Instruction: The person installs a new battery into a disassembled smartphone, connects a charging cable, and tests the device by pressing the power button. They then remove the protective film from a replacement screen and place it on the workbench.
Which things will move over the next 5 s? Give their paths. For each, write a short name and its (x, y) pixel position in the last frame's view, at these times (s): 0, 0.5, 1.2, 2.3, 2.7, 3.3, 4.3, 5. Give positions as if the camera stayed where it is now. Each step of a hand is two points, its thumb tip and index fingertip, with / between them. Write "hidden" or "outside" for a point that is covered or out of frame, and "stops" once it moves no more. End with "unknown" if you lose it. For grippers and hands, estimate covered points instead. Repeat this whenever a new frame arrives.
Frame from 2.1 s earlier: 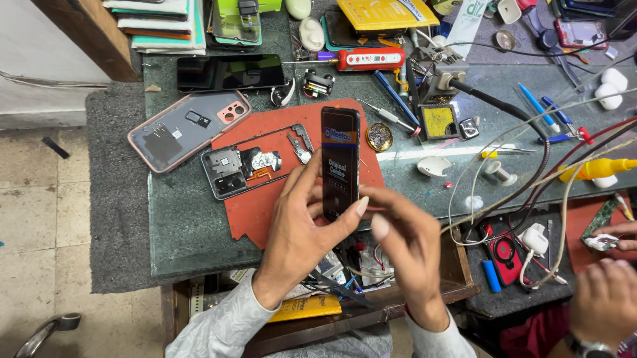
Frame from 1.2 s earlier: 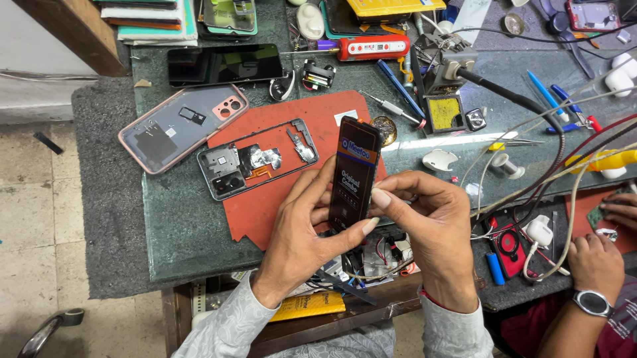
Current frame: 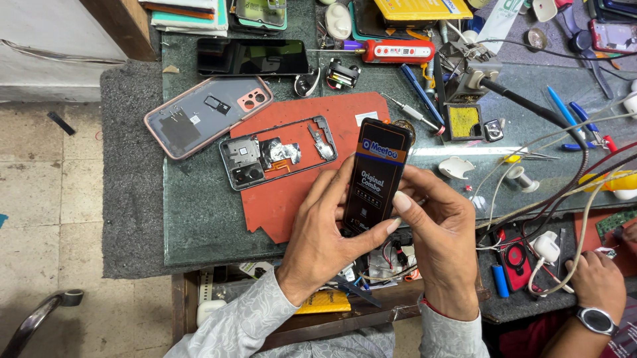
smartphone with Meetoo screen film: (375, 178) (365, 179) (362, 179) (367, 186) (367, 186) (370, 190) (374, 183) (369, 182)
left hand: (397, 227)/(362, 152) (378, 232)/(349, 137) (378, 237)/(341, 139) (394, 235)/(354, 135) (395, 235)/(354, 137) (401, 236)/(358, 134) (400, 224)/(356, 123) (389, 217)/(342, 124)
right hand: (398, 202)/(401, 169) (372, 219)/(380, 178) (370, 224)/(379, 185) (394, 206)/(389, 182) (394, 207)/(388, 183) (400, 206)/(394, 183) (398, 205)/(387, 179) (396, 204)/(383, 180)

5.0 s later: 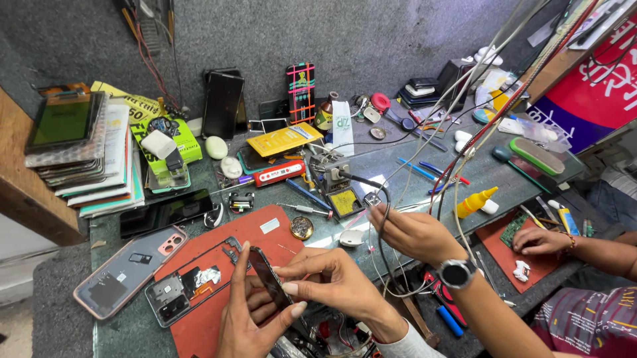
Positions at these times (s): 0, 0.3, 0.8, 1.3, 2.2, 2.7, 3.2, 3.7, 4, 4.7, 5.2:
smartphone with Meetoo screen film: (271, 280) (270, 279) (268, 281) (274, 275) (275, 278) (281, 284) (280, 286) (261, 264) (258, 265) (247, 261) (251, 265)
left hand: (298, 303)/(244, 242) (298, 304)/(241, 242) (301, 305)/(242, 242) (301, 306)/(227, 245) (282, 309)/(242, 262) (262, 310)/(248, 269) (232, 296)/(299, 283) (216, 272)/(282, 257) (213, 273)/(279, 264) (203, 273)/(265, 259) (204, 276)/(274, 272)
right hand: (289, 290)/(276, 275) (289, 290)/(276, 275) (290, 291)/(277, 276) (299, 274)/(295, 255) (300, 278)/(293, 256) (307, 277)/(301, 256) (304, 286)/(301, 261) (315, 285)/(313, 273) (303, 296)/(303, 289) (269, 324)/(260, 315) (281, 331)/(279, 319)

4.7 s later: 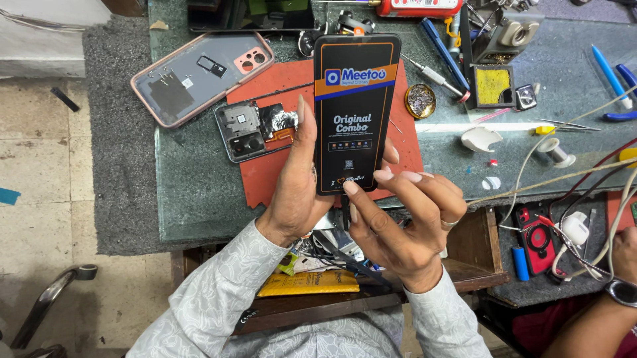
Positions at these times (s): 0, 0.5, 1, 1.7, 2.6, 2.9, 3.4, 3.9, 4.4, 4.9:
smartphone with Meetoo screen film: (353, 114) (361, 123) (363, 123) (353, 121) (370, 136) (369, 138) (371, 139) (367, 135) (364, 131) (356, 125)
left hand: (290, 108)/(376, 121) (293, 114)/(385, 144) (293, 114)/(386, 151) (287, 110)/(378, 135) (314, 127)/(367, 111) (316, 127)/(387, 136) (311, 128)/(390, 137) (310, 128)/(377, 127) (301, 120)/(386, 144) (292, 114)/(382, 141)
right hand: (352, 202)/(348, 190) (367, 217)/(369, 203) (365, 214)/(374, 205) (362, 215)/(366, 202) (326, 180)/(357, 100) (346, 188)/(388, 118) (380, 166)/(433, 90) (386, 169)/(402, 111) (400, 216)/(400, 166) (396, 215)/(393, 174)

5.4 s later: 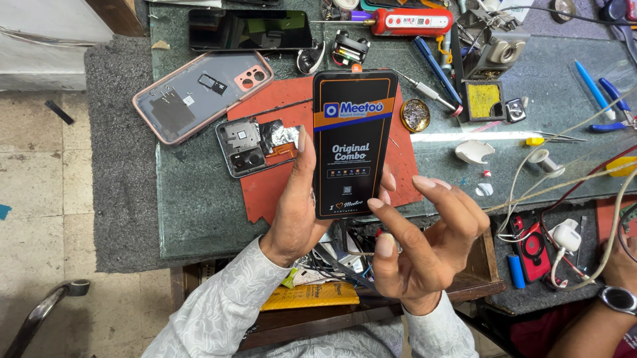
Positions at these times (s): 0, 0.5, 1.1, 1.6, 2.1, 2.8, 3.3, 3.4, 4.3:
left hand: (292, 135)/(378, 158) (287, 135)/(375, 152) (291, 139)/(368, 152) (293, 138)/(363, 144) (289, 137)/(376, 158) (294, 142)/(380, 160) (299, 147)/(386, 173) (298, 146)/(385, 172) (294, 143)/(379, 179)
right hand: (381, 234)/(377, 201) (360, 242)/(352, 219) (337, 234)/(336, 199) (373, 220)/(383, 180) (368, 235)/(372, 199) (374, 237)/(383, 206) (374, 235)/(382, 207) (372, 237)/(382, 209) (360, 244)/(359, 215)

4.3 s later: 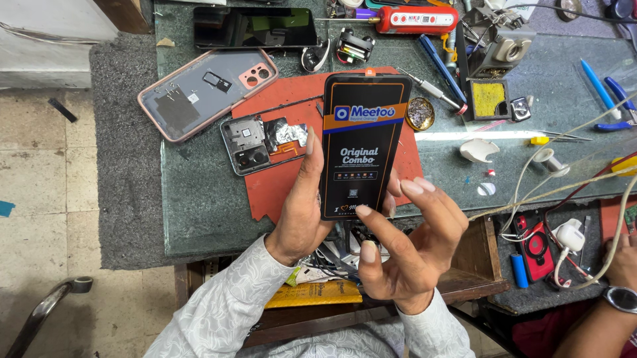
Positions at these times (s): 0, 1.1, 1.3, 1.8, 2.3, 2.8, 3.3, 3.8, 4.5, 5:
smartphone with Meetoo screen film: (361, 148) (370, 145) (373, 146) (373, 157) (375, 152) (367, 152) (356, 152) (361, 156) (358, 152) (355, 149)
left hand: (299, 138)/(384, 174) (319, 151)/(337, 125) (321, 143)/(384, 155) (318, 144)/(398, 176) (316, 138)/(400, 173) (307, 141)/(392, 165) (300, 143)/(390, 169) (299, 142)/(389, 168) (295, 139)/(386, 163) (298, 139)/(385, 158)
right hand: (364, 240)/(364, 211) (452, 174)/(340, 199) (468, 161)/(345, 187) (474, 148)/(358, 149) (608, 161)/(441, 118) (429, 203)/(438, 182) (371, 208)/(371, 168) (390, 210)/(396, 183) (358, 236)/(357, 221) (364, 249)/(362, 231)

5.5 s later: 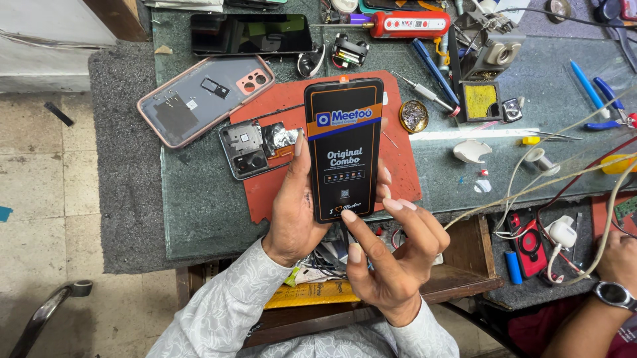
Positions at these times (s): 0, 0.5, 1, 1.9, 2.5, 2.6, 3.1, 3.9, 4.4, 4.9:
left hand: (291, 139)/(372, 146) (288, 140)/(374, 132) (290, 139)/(375, 132) (290, 143)/(373, 131) (288, 141)/(371, 138) (287, 141)/(373, 141) (285, 141)/(371, 139) (284, 140)/(371, 128) stops
right hand: (353, 240)/(348, 215) (352, 249)/(345, 226) (356, 244)/(357, 228) (341, 221)/(336, 191) (354, 226)/(351, 196) (346, 230)/(341, 200) (364, 224)/(362, 192) (363, 236)/(357, 206) (365, 235)/(358, 208) (377, 246)/(373, 218)

